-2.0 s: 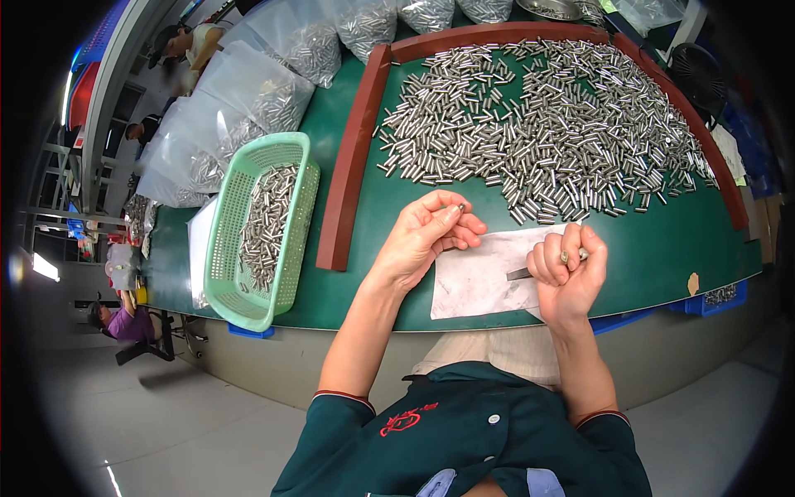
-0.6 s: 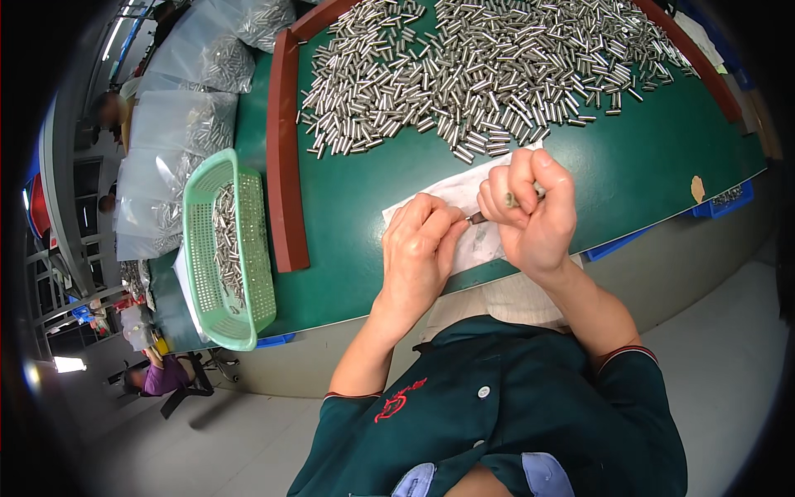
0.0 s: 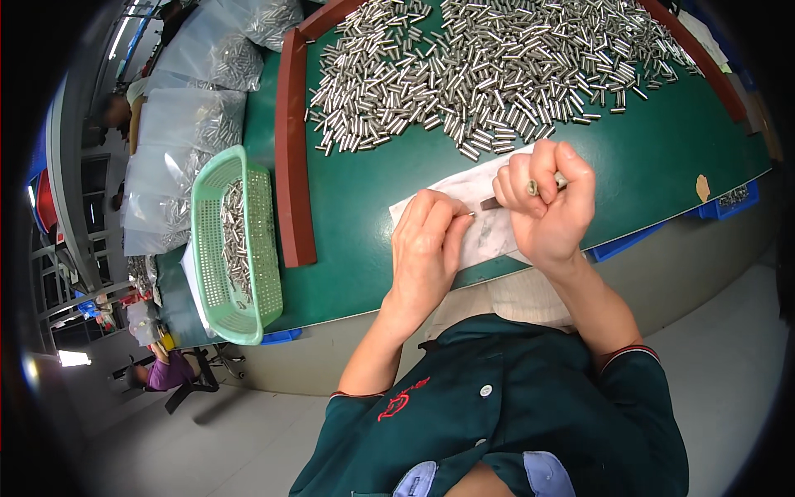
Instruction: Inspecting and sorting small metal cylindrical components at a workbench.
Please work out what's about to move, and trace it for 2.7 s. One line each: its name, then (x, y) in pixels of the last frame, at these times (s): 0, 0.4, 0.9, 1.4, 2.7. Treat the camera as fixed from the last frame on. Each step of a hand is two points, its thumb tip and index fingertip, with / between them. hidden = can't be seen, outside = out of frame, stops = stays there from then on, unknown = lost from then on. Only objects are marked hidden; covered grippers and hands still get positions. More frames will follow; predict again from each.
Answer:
small steel cylinder: (472, 215) (433, 198) hidden hidden hidden
left hand: (460, 221)/(455, 214) (421, 191)/(440, 184) (382, 172)/(392, 186) (372, 157)/(359, 157) (449, 228)/(446, 220)

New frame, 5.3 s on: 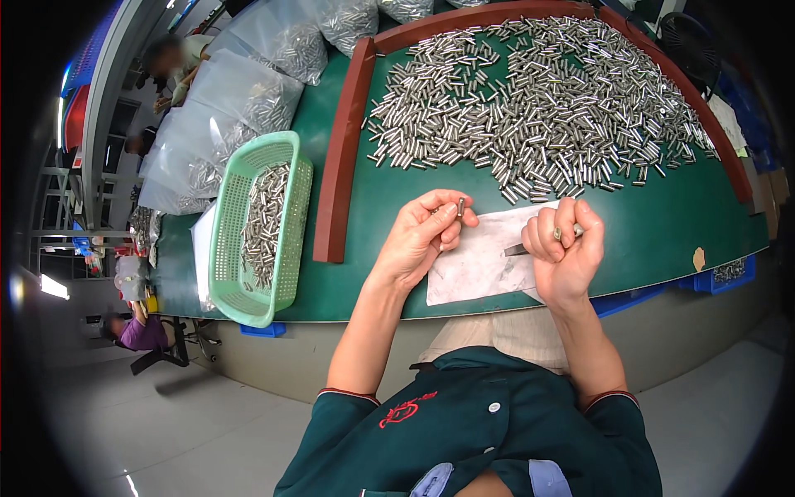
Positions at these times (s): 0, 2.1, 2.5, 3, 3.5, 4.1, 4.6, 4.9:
small steel cylinder: hidden hidden (494, 261) (495, 260) (465, 241) hidden hidden hidden

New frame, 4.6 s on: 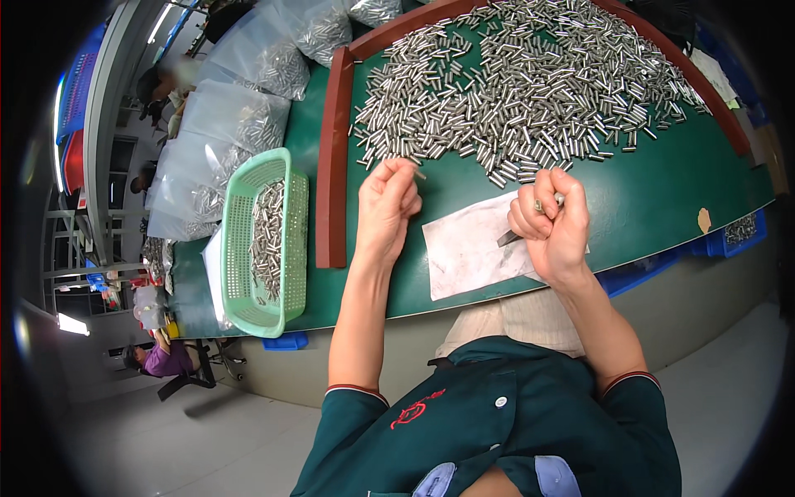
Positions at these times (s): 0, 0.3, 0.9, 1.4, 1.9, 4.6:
small steel cylinder: (420, 175) (426, 180) (443, 193) (492, 244) (494, 244) hidden
left hand: (406, 167)/(408, 172) (417, 185)/(415, 182) (440, 195)/(445, 190) (484, 251)/(476, 248) (483, 252)/(478, 250) (413, 163)/(398, 170)

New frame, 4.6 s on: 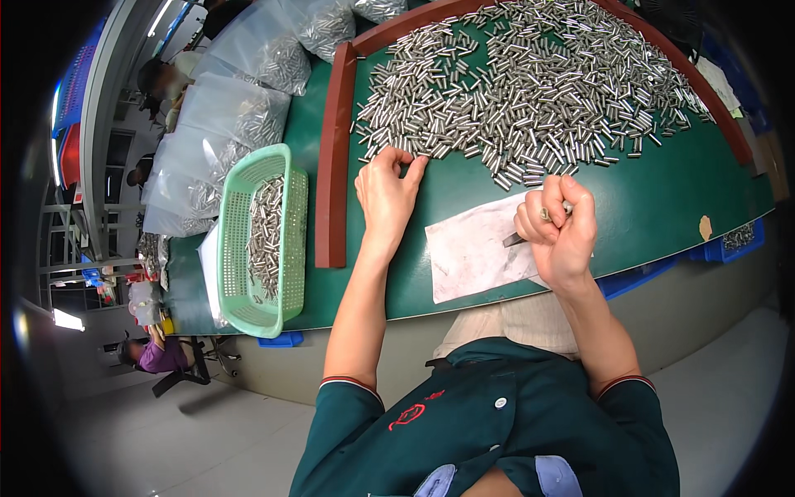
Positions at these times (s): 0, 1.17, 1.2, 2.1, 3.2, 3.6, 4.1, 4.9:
metal deburring blade tool: (513, 240) (510, 238) (510, 238) (510, 230) hidden hidden hidden (517, 201)
small steel cylinder: hidden hidden hidden hidden hidden (472, 150) (486, 174) (506, 211)
left hand: (418, 162)/(402, 168) (478, 247)/(473, 243) (479, 247)/(473, 243) (363, 238)/(353, 230) (450, 136)/(460, 133) (464, 154)/(472, 146) (479, 173)/(479, 172) (500, 217)/(488, 215)
right hand: (564, 176)/(561, 221) (557, 183)/(552, 228) (556, 183)/(551, 227) (573, 171)/(568, 216) (551, 137)/(564, 148) (558, 114)/(570, 123) (590, 98)/(589, 132) (544, 121)/(552, 166)

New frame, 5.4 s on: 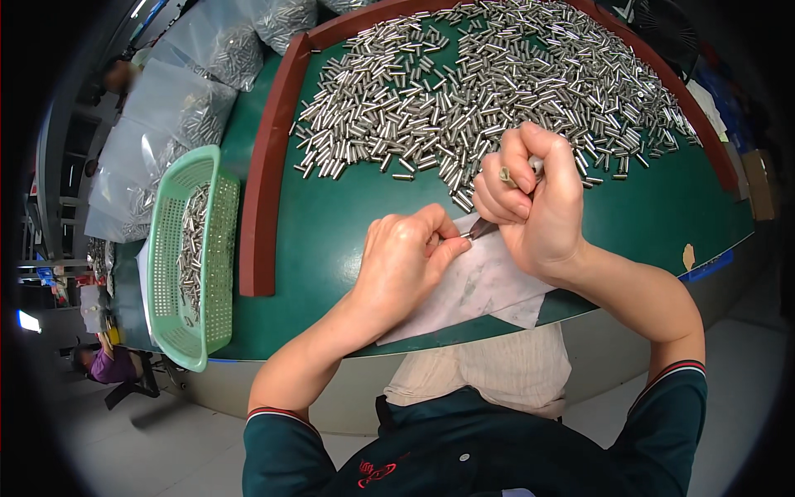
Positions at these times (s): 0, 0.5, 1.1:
small steel cylinder: (466, 235) (467, 229) (422, 176)
left hand: (457, 242)/(443, 241) (459, 239)/(441, 237) (407, 167)/(433, 170)
right hand: (522, 126)/(529, 183) (502, 138)/(508, 193) (511, 128)/(520, 179)

